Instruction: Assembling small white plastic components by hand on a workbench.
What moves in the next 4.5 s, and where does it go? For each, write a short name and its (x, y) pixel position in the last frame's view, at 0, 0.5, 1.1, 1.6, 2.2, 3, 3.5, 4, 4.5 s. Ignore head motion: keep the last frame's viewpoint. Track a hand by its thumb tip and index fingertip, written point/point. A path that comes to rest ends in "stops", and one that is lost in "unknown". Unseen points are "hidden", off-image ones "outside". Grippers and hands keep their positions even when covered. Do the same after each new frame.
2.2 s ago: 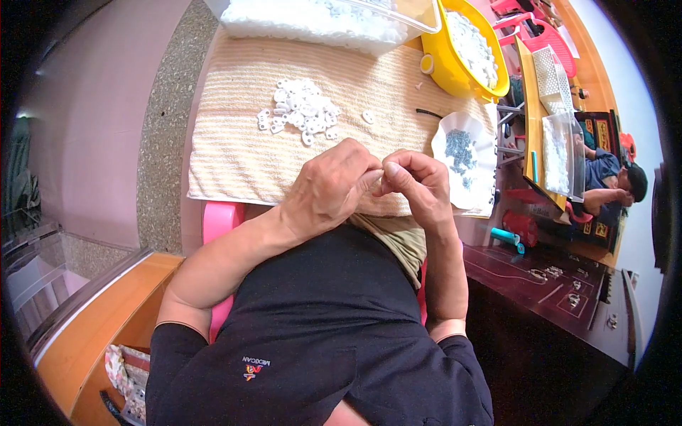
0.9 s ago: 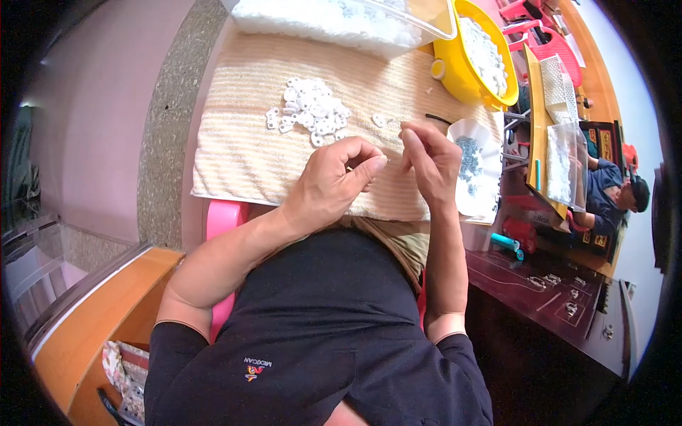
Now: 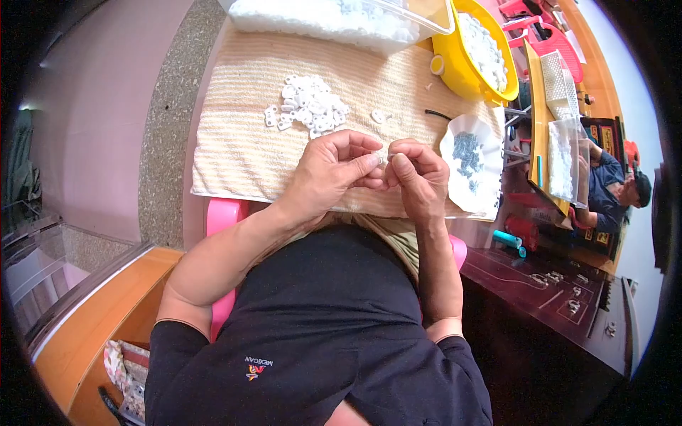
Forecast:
white plastic housing with holes: (377, 116) (377, 116) (377, 116) (377, 116) (377, 116) (377, 116) (375, 126) (378, 131) (386, 146)
small white plastic insert: (382, 155) (378, 159) (378, 159) (377, 161) (374, 158) (373, 152) stops
right hand: (397, 157)/(392, 152) (390, 156)/(383, 155) (390, 158)/(383, 157) (387, 159)/(381, 158) (381, 158)/(376, 160) (390, 127)/(392, 119) (378, 126)/(380, 120) (383, 139)/(382, 122) (384, 154)/(385, 138)

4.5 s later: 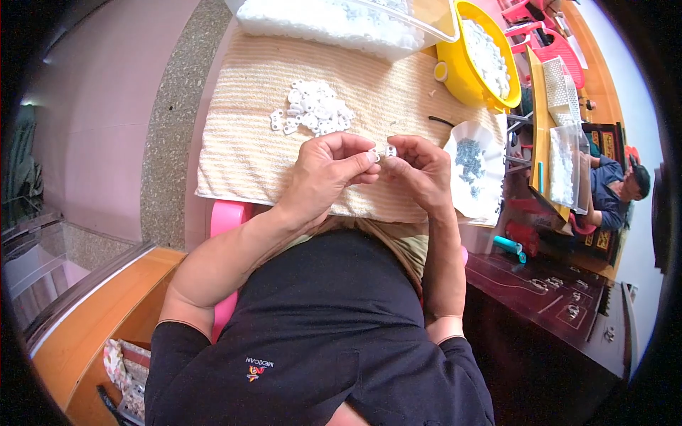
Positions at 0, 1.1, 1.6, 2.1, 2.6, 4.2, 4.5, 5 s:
white plastic housing with holes: (390, 151) (388, 158) (390, 158) (390, 160) (386, 163) (393, 176) (396, 173) (489, 99)
left hand: (371, 154)/(373, 148) (373, 159)/(375, 153) (375, 162)/(376, 154) (377, 163)/(376, 156) (379, 164)/(380, 157) (387, 174)/(385, 176) stops
right hand: (387, 159)/(388, 143) (388, 167)/(386, 148) (389, 168)/(386, 149) (388, 169)/(385, 150) (386, 173)/(382, 153) (393, 189)/(391, 162) (393, 185)/(389, 167) (484, 100)/(485, 95)

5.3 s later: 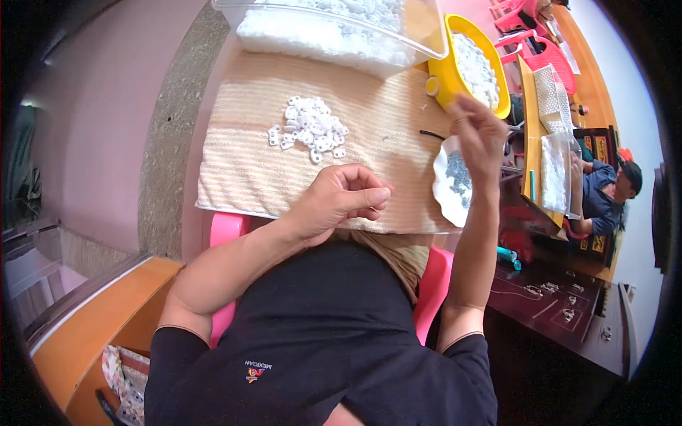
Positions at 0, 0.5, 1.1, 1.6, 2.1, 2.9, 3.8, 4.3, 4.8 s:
left hand: (383, 193)/(382, 192) (387, 200)/(385, 200) (379, 184)/(379, 183) (371, 174)/(366, 174) (396, 223)/(385, 219) (382, 193)/(373, 195) (367, 173)/(369, 166) (376, 186)/(382, 175) (376, 187)/(379, 176)
right hand: (451, 109)/(454, 98) (352, 139)/(351, 128) (368, 143)/(368, 137) (376, 160)/(374, 155) (354, 145)/(352, 137) (360, 164)/(359, 153) (378, 174)/(373, 162) (387, 183)/(381, 180) (423, 173)/(425, 168)

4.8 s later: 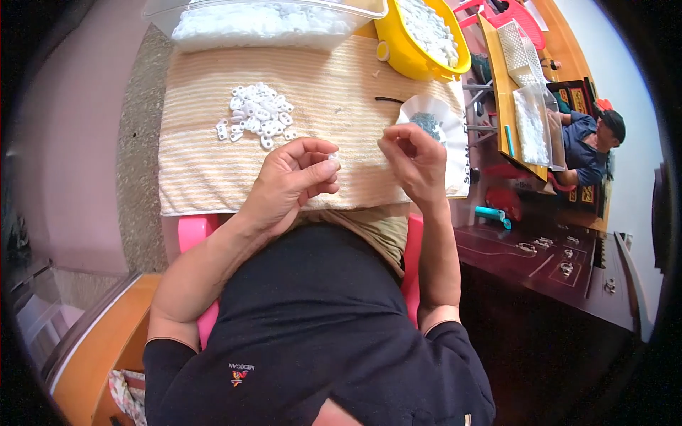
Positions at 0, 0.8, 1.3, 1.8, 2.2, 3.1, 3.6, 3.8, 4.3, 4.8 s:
thin metal spring clip: (340, 110) hidden hidden (337, 147) hidden hidden hidden hidden hidden (332, 150)
left hand: (332, 163)/(334, 151) (326, 156)/(327, 145) stops
right hand: (384, 141)/(386, 136) (346, 113)/(348, 112) (355, 122)/(346, 110) (346, 140)/(342, 136) (339, 147)/(333, 143) (341, 149)/(335, 144) (338, 151)/(333, 148) (337, 150)/(331, 150) (339, 152)/(331, 146) (342, 155)/(336, 144)

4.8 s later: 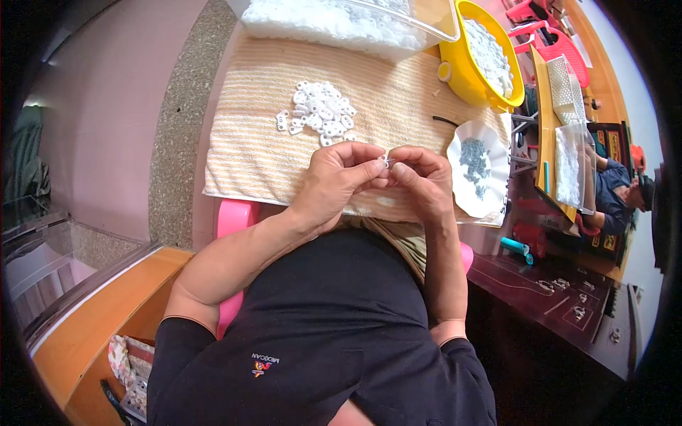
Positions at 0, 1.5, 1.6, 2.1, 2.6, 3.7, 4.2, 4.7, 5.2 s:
small white plastic insert: (385, 162) (398, 172) (398, 173) (395, 170) (394, 168) (388, 162) (383, 156) stops
white plastic housing with holes: hidden (349, 122) (352, 124) (368, 128) (376, 136) hidden (390, 144) (393, 152) (394, 152)
thin metal spring clip: (390, 161) (406, 171) (407, 171) (404, 168) (402, 166) (396, 159) (392, 153) hidden hidden
left hand: (380, 163)/(382, 154) (390, 175)/(394, 164) (390, 175)/(395, 164) (388, 170)/(393, 163) (386, 170)/(390, 161) (381, 163)/(384, 154) (378, 157)/(380, 150) stops
right hand: (397, 167)/(392, 155) (360, 130)/(354, 118) (360, 131)/(355, 119) (371, 133)/(370, 124) (378, 142)/(378, 130) (385, 137)/(383, 130) (394, 148)/(391, 135) (393, 158)/(388, 143) (395, 160)/(389, 143)

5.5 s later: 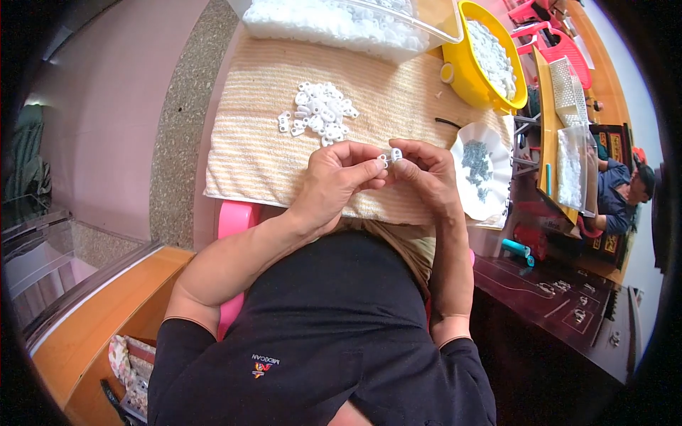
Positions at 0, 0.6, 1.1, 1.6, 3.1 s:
right hand: (397, 163)/(392, 145) (399, 166)/(392, 146) (402, 165)/(393, 149) (401, 166)/(393, 150) (392, 166)/(388, 164)

